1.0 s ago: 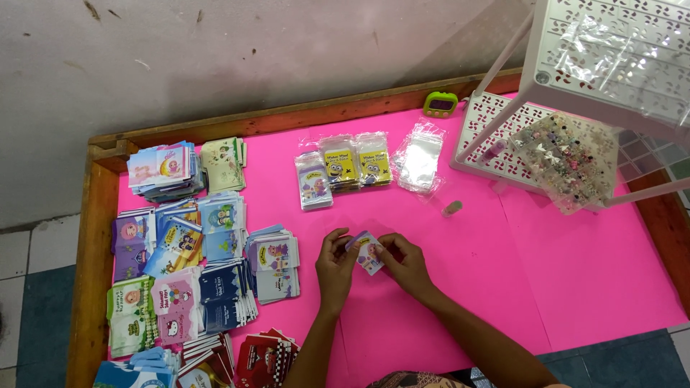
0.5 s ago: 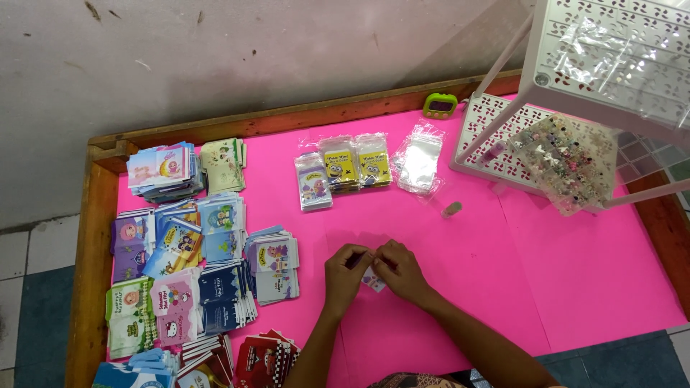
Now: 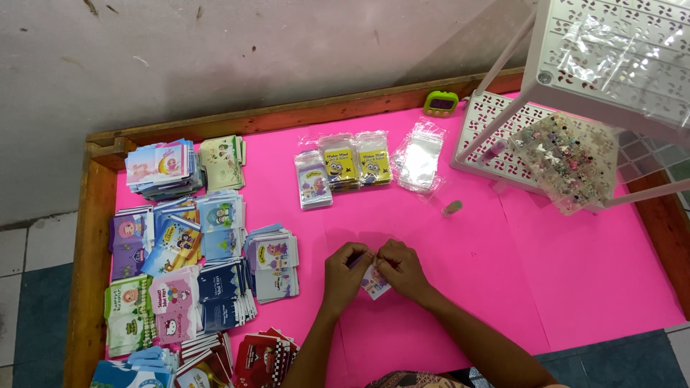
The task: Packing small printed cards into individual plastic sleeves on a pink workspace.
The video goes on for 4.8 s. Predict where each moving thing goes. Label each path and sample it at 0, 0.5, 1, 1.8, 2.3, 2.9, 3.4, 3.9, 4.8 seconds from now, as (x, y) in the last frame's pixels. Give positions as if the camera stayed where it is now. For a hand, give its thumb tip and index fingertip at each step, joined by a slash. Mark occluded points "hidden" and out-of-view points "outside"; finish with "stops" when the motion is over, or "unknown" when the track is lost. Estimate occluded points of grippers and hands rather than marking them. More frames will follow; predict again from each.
small lilac cartoon-printed card: (372, 279) (346, 258) (375, 233) (377, 272) (371, 267) (371, 266) (375, 255) stops
clear plastic sleeve: hidden hidden hidden hidden hidden hidden (420, 156) (422, 154) (332, 228)
left hand: (371, 251)/(371, 256) (332, 237)/(335, 240) (367, 248)/(360, 240) (370, 248)/(371, 253) (361, 243)/(364, 249) (365, 238)/(365, 240) (373, 243)/(366, 234) (364, 237)/(362, 229) (336, 231)/(330, 222)
right hand: (379, 259)/(383, 272) (386, 257)/(383, 264) (375, 247)/(378, 248) (375, 257)/(374, 254) (378, 255)/(382, 256) (376, 251)/(373, 242) (393, 206)/(403, 187) (389, 197)/(412, 176) (366, 259)/(380, 234)

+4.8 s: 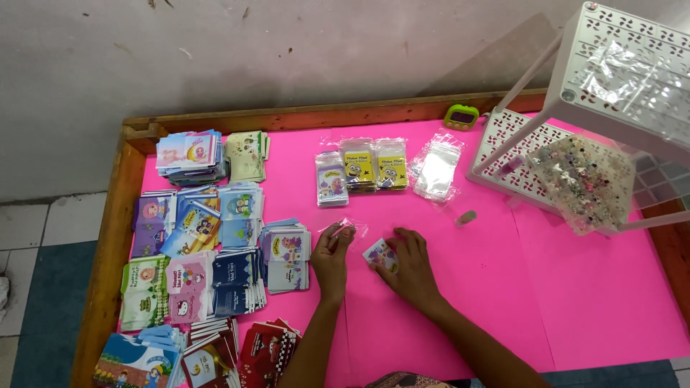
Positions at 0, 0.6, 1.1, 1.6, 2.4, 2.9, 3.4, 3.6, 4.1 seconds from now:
small lilac cartoon-printed card: (382, 257) (393, 245) (388, 248) (374, 238) (372, 231) (376, 230) (377, 233) (381, 231) (382, 230)
clear plastic sleeve: (343, 230) (344, 227) (353, 225) (360, 232) (374, 231) (379, 231) stops
left hand: (346, 234)/(341, 225) (348, 233)/(344, 223) (369, 240)/(367, 229) (362, 236)/(356, 225) (372, 241)/(368, 234) (375, 244)/(372, 242) (381, 246)/(377, 243) (364, 235)/(363, 232) (368, 237)/(361, 231)
right hand: (372, 265)/(388, 242) (392, 245)/(400, 229) (383, 248)/(392, 236) (384, 250)/(395, 231) (394, 244)/(406, 232) (398, 241)/(412, 230) (393, 242)/(412, 227) (397, 238)/(417, 221) (398, 239)/(417, 221)

